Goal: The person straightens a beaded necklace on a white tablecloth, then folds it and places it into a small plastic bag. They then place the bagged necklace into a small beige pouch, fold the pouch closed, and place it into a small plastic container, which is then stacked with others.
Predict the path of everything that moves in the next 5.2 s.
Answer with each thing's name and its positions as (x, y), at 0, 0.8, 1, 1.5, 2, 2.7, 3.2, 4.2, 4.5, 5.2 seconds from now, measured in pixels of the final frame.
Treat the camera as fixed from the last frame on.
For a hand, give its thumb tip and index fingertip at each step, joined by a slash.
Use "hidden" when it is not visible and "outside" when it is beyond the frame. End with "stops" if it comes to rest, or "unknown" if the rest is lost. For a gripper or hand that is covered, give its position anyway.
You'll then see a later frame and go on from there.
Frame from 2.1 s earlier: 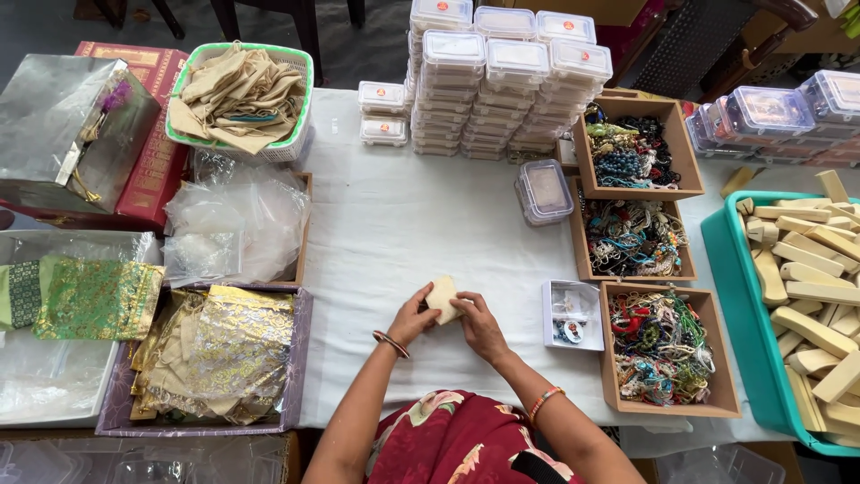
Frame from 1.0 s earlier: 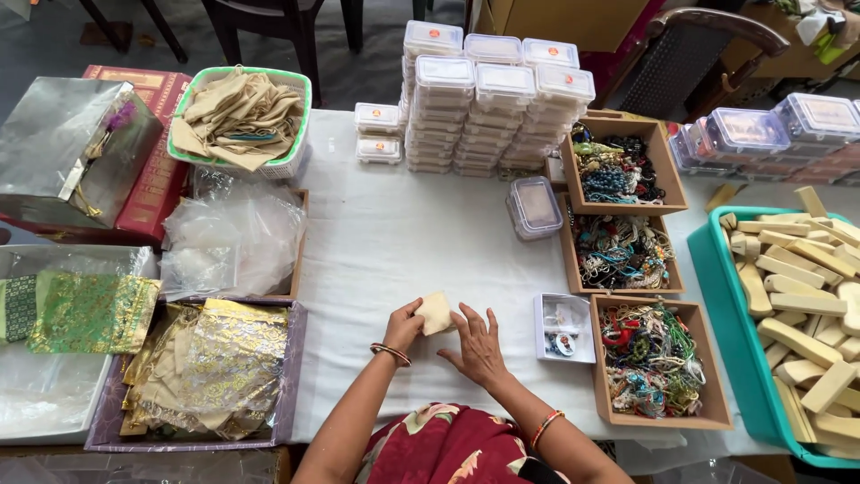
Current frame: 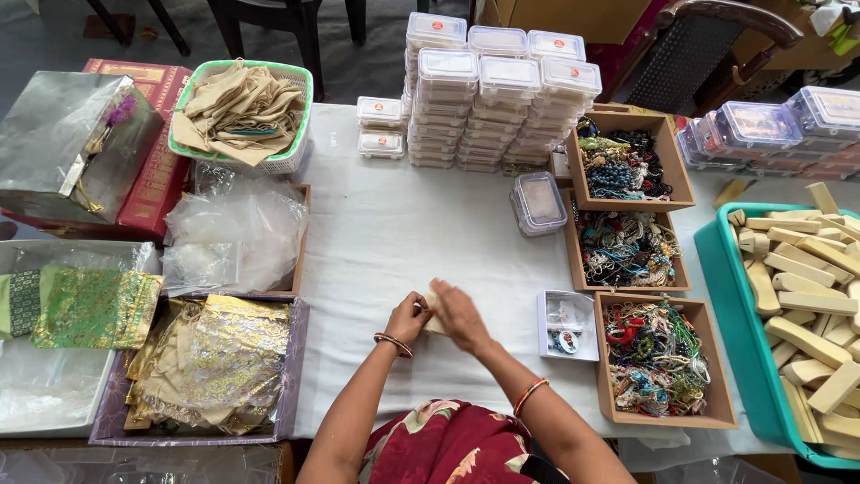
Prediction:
small beige cloth pouch: (433, 316) (448, 306) (444, 313) (468, 320) (500, 336) (465, 337) (458, 291) (477, 295) (510, 310) (389, 308)
small clear plastic container with lid: hidden hidden hidden hidden hidden hidden (178, 478) (403, 323) (396, 288) (405, 300)
left hand: (431, 311)/(423, 308) (435, 309)/(441, 296) (434, 315)/(439, 297) (454, 312)/(448, 291) (490, 316)/(480, 308) (439, 320)/(441, 333) (205, 474)/(173, 482) (412, 300)/(422, 298) (415, 309)/(406, 301) (398, 331)/(398, 328)
right hand: (434, 306)/(436, 283) (426, 355)/(431, 314) (446, 368)/(438, 342) (473, 317)/(471, 306) (491, 326)/(485, 312) (461, 314)/(454, 313) (466, 277)/(462, 279) (490, 282)/(487, 280) (525, 305)/(519, 302) (399, 315)/(399, 310)

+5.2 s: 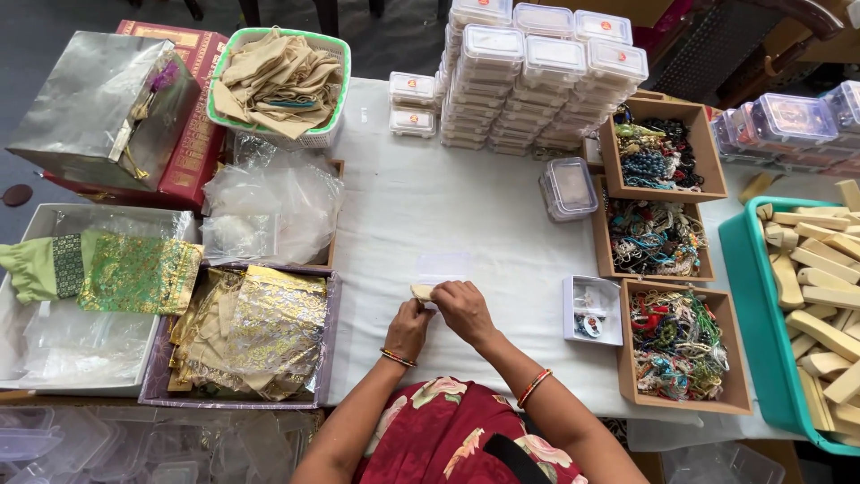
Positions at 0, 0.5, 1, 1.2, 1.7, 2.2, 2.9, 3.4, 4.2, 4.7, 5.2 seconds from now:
small beige cloth pouch: (423, 292) (443, 293) (446, 292) (447, 294) (449, 296) hidden hidden hidden hidden hidden hidden
small clear plastic container with lid: (442, 280) (442, 280) (442, 280) (442, 280) (449, 297) (445, 295) (451, 297) (448, 295) (401, 147) (412, 127) (415, 123)
left hand: (429, 315)/(430, 311) (429, 324)/(431, 315) (433, 311)/(436, 305) (443, 294)/(429, 264) (436, 319)/(436, 308) (433, 313)/(440, 294) (434, 315)/(440, 286) (434, 322)/(443, 288) (406, 162)/(373, 136) (408, 136)/(381, 119) (408, 132)/(386, 127)
right hand: (435, 300)/(435, 295) (444, 312)/(442, 308) (448, 317)/(448, 309) (461, 280)/(486, 247) (458, 319)/(463, 308) (460, 317)/(465, 300) (460, 320)/(461, 296) (458, 323)/(458, 299) (454, 248)/(467, 221) (455, 262)/(469, 238) (455, 259)/(469, 237)

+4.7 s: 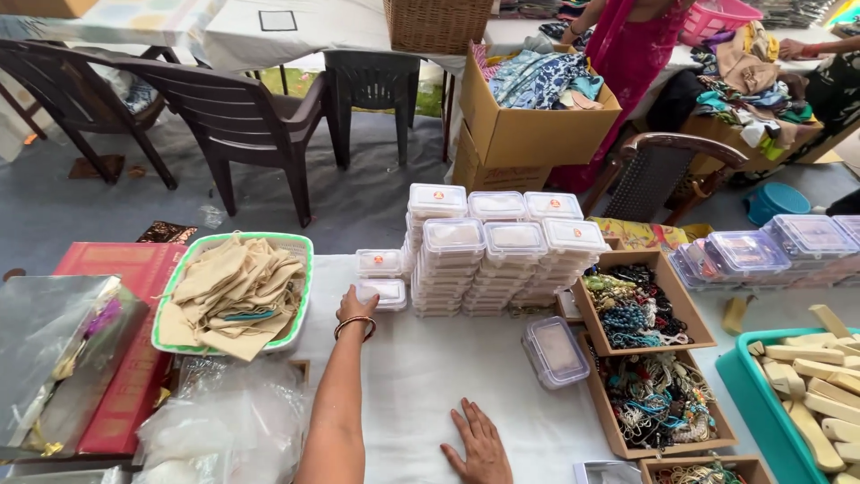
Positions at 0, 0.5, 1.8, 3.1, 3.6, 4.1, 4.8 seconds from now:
left hand: (377, 295)/(348, 280) (377, 293)/(353, 290) (416, 421)/(406, 399) (388, 299)/(387, 294) (433, 432)/(427, 388) outside/(404, 459) (496, 392)/(492, 388)
right hand: (444, 444)/(456, 409) (443, 442)/(456, 409) (438, 453)/(439, 424) (434, 475)/(436, 442) (446, 464)/(445, 434) (670, 467)/(669, 458) (685, 482)/(690, 475)

